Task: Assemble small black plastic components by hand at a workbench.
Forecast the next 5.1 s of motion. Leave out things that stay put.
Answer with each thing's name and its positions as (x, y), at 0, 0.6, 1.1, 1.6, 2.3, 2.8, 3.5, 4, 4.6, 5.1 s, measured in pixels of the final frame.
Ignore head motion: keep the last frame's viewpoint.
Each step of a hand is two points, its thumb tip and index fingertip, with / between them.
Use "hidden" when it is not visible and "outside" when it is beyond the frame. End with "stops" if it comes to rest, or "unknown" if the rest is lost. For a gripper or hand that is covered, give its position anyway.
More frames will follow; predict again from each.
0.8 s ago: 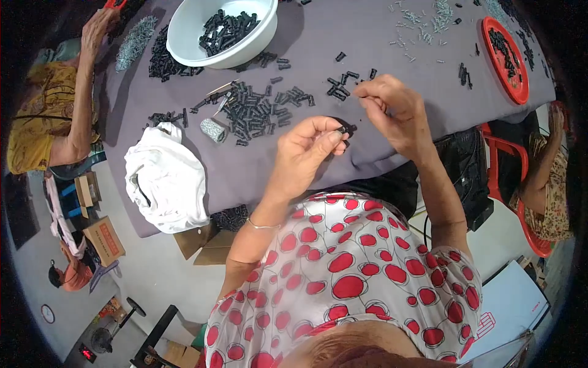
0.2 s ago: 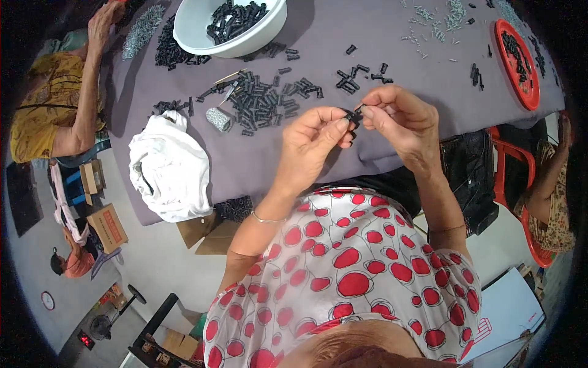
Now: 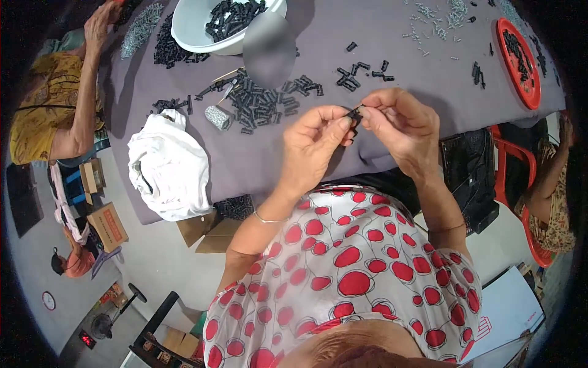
small black plastic component: (355, 116) (354, 115) (348, 116) (352, 110) (347, 109) (351, 115) (355, 115) (354, 122) (371, 140) (370, 142)
left hand: (346, 122)/(349, 116) (346, 120)/(350, 119) (343, 120)/(348, 118) (340, 111)/(351, 113) (340, 114)/(347, 115) (345, 115)/(349, 121) (330, 110)/(337, 108) (347, 124)/(351, 125) (361, 149)/(360, 143) (359, 151)/(361, 145)
right hand: (367, 113)/(368, 103) (362, 116)/(367, 109) (358, 121)/(359, 112) (352, 125)/(357, 103) (347, 127)/(351, 103) (347, 134)/(351, 108) (350, 125)/(358, 109) (359, 133)/(358, 108) (336, 92)/(326, 79) (395, 72)/(395, 60)

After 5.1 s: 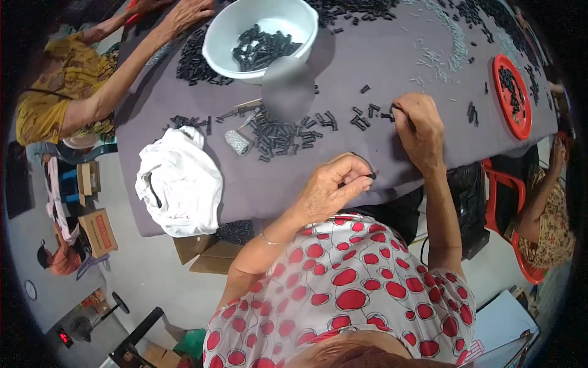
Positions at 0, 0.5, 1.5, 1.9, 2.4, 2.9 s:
handful of black plastic tubes: hidden hidden (376, 7) (375, 2) (346, 30) (350, 50)
right hand: (398, 112)/(399, 102) (395, 119)/(396, 107) (357, 102)/(351, 81) (351, 13)/outside (340, 60)/(344, 34) (350, 103)/(342, 71)

